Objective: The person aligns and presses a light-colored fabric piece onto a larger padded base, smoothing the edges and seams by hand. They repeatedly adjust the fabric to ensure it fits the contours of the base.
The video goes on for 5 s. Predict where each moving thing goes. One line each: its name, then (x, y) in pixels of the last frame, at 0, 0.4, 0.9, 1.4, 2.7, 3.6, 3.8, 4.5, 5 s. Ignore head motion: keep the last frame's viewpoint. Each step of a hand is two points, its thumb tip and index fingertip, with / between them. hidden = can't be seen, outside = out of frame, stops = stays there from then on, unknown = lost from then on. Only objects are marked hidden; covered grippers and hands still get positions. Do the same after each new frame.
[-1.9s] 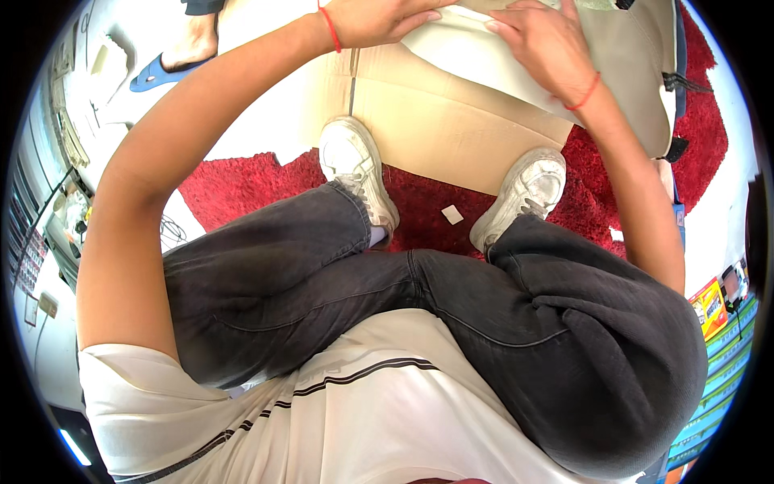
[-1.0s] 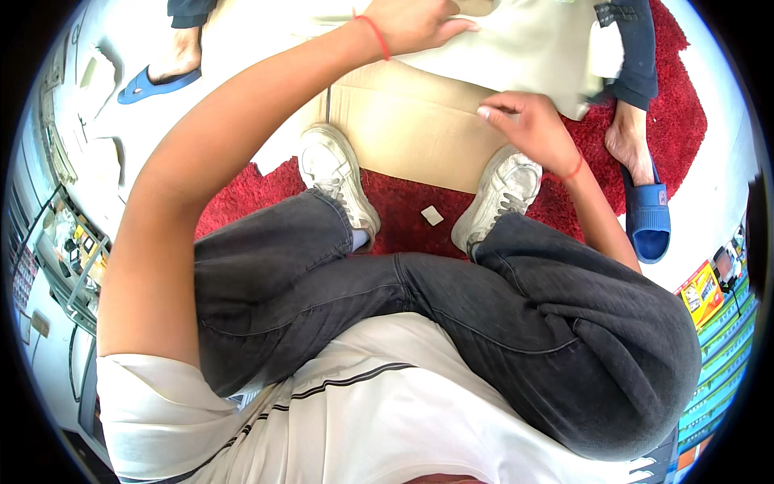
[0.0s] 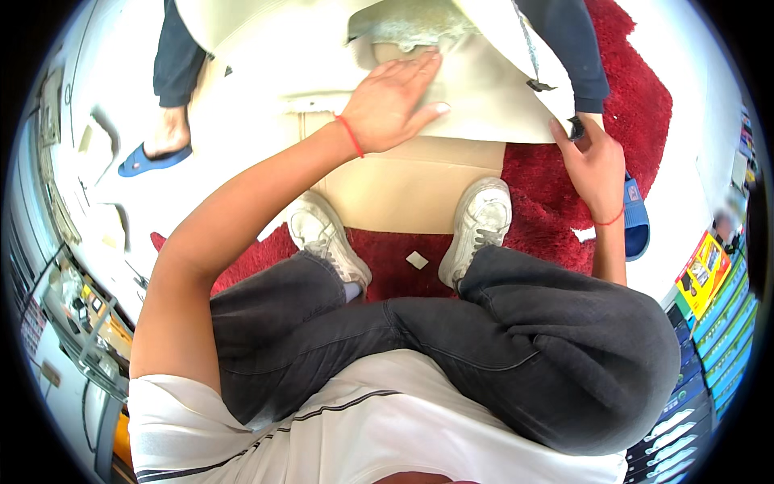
beige leather cover with foam backing: (411, 54) (353, 17) (392, 40) outside (383, 23) outside (462, 32) (344, 40) (412, 71)
left hand: (442, 111)/(436, 56) (409, 124)/(420, 82) (425, 123)/(441, 66) (410, 112)/(422, 74) (420, 108)/(429, 59) (245, 192)/(290, 216) (292, 127)/(304, 100) (403, 134)/(421, 87) (451, 137)/(467, 79)
right hand: (553, 121)/(568, 133) (434, 162)/(461, 146) (587, 138)/(586, 132) (512, 154)/(527, 146) (594, 117)/(595, 139) (524, 151)/(540, 90) (595, 115)/(585, 108) (424, 180)/(426, 155) (595, 149)/(593, 165)

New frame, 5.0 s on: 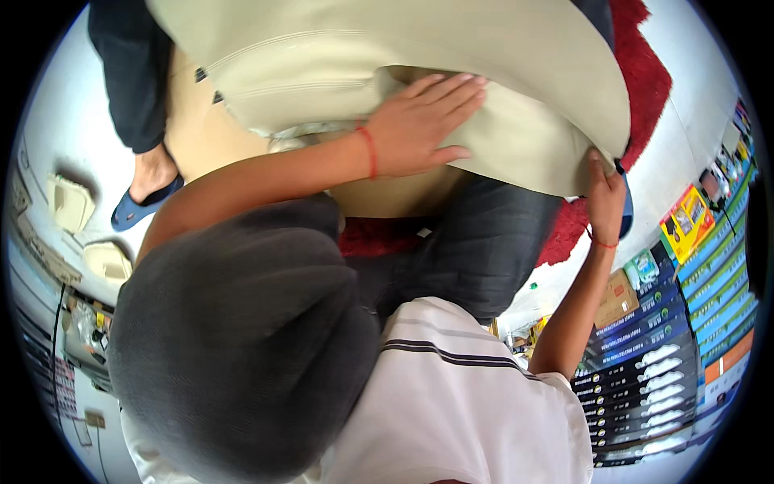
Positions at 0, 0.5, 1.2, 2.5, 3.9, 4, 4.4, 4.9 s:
beige leather cover with foam backing: (417, 67) (359, 38) (294, 67) (379, 63) (387, 50) (388, 55) (382, 49) (382, 49)
left hand: (466, 151)/(483, 93) (245, 102)/(228, 74) (223, 100)/(212, 97) (233, 73)/(232, 67) (243, 67)/(240, 71) (243, 64)/(236, 75) (244, 64)/(234, 77) (244, 60)/(237, 68)
right hand: (596, 153)/(590, 160) (383, 31)/(397, 0) (402, 41)/(380, 16) (393, 20)/(387, 29) (252, 132)/(247, 89) (244, 131)/(236, 90) (272, 123)/(272, 86) (258, 127)/(246, 93)

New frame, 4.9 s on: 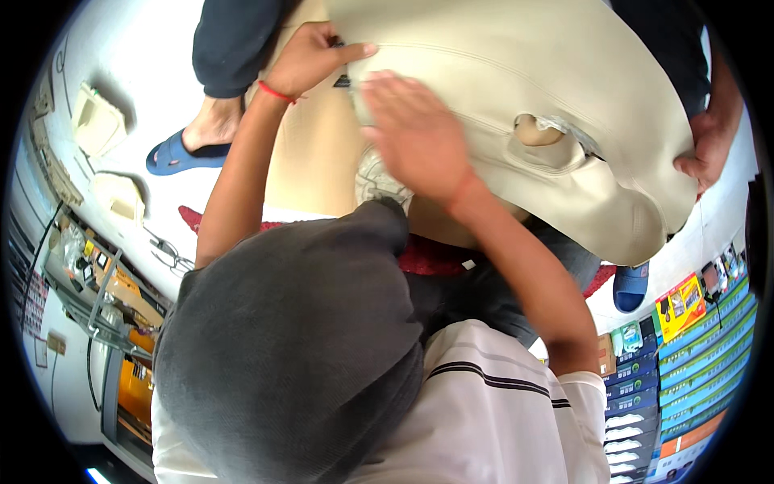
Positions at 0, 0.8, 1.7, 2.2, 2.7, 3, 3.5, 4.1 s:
left hand: (376, 48)/(357, 50) (440, 140)/(453, 106) (440, 136)/(457, 88) (447, 145)/(463, 96) (443, 134)/(459, 82) (439, 141)/(452, 84) (442, 140)/(456, 85) (439, 128)/(456, 74)
right hand: (376, 126)/(376, 85) (556, 41)/(542, 4) (548, 120)/(543, 62) (478, 37)/(471, 5) (493, 44)/(476, 13) (473, 25)/(453, 3) outside (545, 128)/(545, 111)

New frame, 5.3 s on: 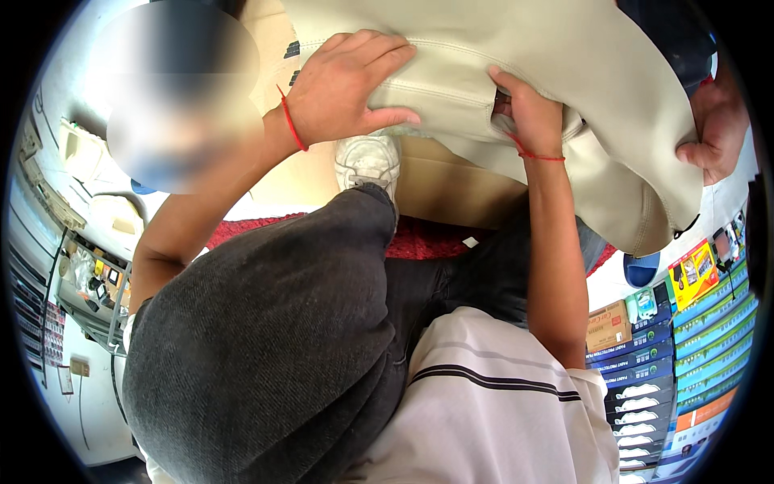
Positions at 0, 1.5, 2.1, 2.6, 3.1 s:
beige leather cover with foam backing: (502, 85) (502, 67) (501, 77) (505, 76) (476, 72)
left hand: (410, 117)/(416, 50) (419, 120)/(407, 58) (421, 127)/(419, 61) (477, 142)/(461, 68) (308, 54)/(286, 61)
right hand: (496, 63)/(504, 61) (515, 59)/(523, 56) (511, 58)/(519, 57) (512, 62)/(519, 56) (508, 111)/(504, 94)

